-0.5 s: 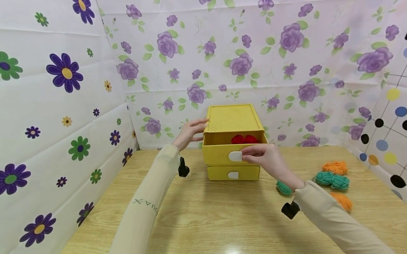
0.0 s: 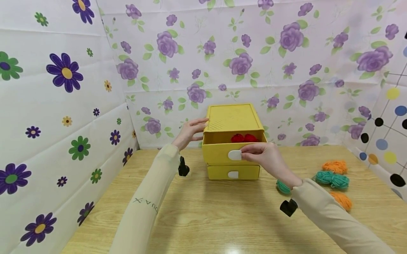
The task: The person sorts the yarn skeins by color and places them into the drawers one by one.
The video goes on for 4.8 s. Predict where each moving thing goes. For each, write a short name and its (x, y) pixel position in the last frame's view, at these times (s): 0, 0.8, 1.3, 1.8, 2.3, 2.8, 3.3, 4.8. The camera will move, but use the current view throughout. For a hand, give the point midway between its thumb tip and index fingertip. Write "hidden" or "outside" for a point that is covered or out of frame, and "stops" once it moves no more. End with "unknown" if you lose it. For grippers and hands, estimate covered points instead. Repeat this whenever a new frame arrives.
yellow drawer with white tab: (234, 152) (233, 145) (234, 142) stops
right hand: (238, 153) (236, 146) (236, 143) (235, 141) (239, 142) (238, 154) (236, 157) (236, 162)

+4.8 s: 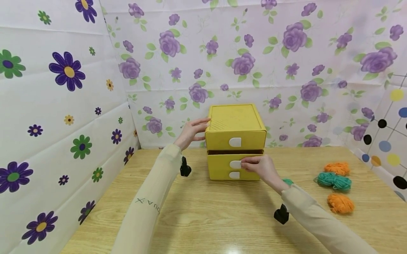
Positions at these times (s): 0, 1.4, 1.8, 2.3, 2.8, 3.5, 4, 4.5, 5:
yellow drawer with white tab: (235, 162) (237, 170) stops
right hand: (238, 163) (240, 173) (240, 174) (242, 174) (254, 166) (275, 155) (281, 160) (282, 170) (281, 178)

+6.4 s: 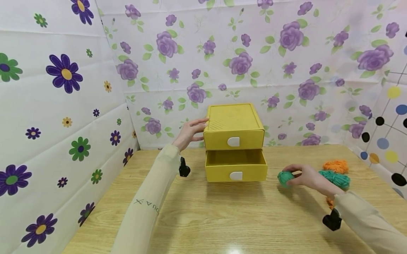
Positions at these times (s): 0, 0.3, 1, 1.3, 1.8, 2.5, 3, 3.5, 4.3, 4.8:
round teal yarn ball: (286, 179) (286, 173) (283, 161) (281, 157) (274, 153) (258, 150) (244, 148) (233, 147) (218, 150) (216, 151)
right hand: (279, 175) (279, 169) (278, 157) (276, 154) (270, 148) (254, 147) (241, 145) (230, 145) (215, 148) (212, 148)

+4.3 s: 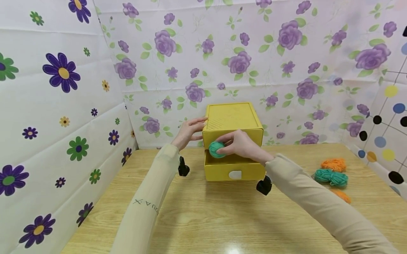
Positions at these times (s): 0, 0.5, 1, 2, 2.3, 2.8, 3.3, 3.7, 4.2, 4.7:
round teal yarn ball: (218, 150) (215, 150) (226, 163) stops
right hand: (213, 147) (211, 147) (211, 146) (226, 143) (236, 140) (261, 136) (281, 136) (296, 138) (313, 145) (325, 149)

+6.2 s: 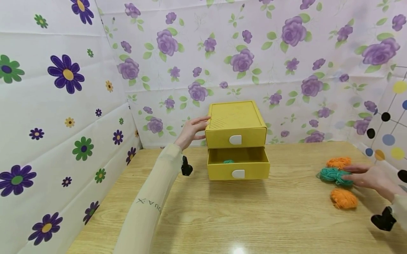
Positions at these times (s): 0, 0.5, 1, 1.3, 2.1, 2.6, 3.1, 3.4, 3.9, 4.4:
long teal yarn skein: (336, 177) (337, 177) (337, 175) (336, 171) (323, 162) (313, 158) (304, 154) (299, 150) (286, 148) (266, 149)
right hand: (335, 171) (334, 174) (337, 172) (336, 168) (323, 156) (314, 152) (306, 147) (302, 145) (288, 144) (270, 144)

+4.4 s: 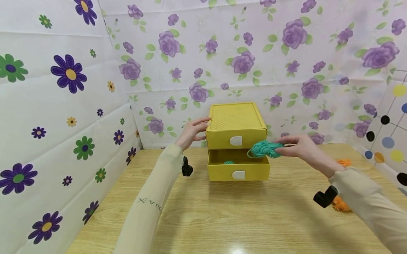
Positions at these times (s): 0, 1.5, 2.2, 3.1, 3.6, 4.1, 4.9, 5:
long teal yarn skein: (267, 150) (250, 162) stops
right hand: (270, 146) (254, 148) (252, 148) (245, 165) (244, 171) stops

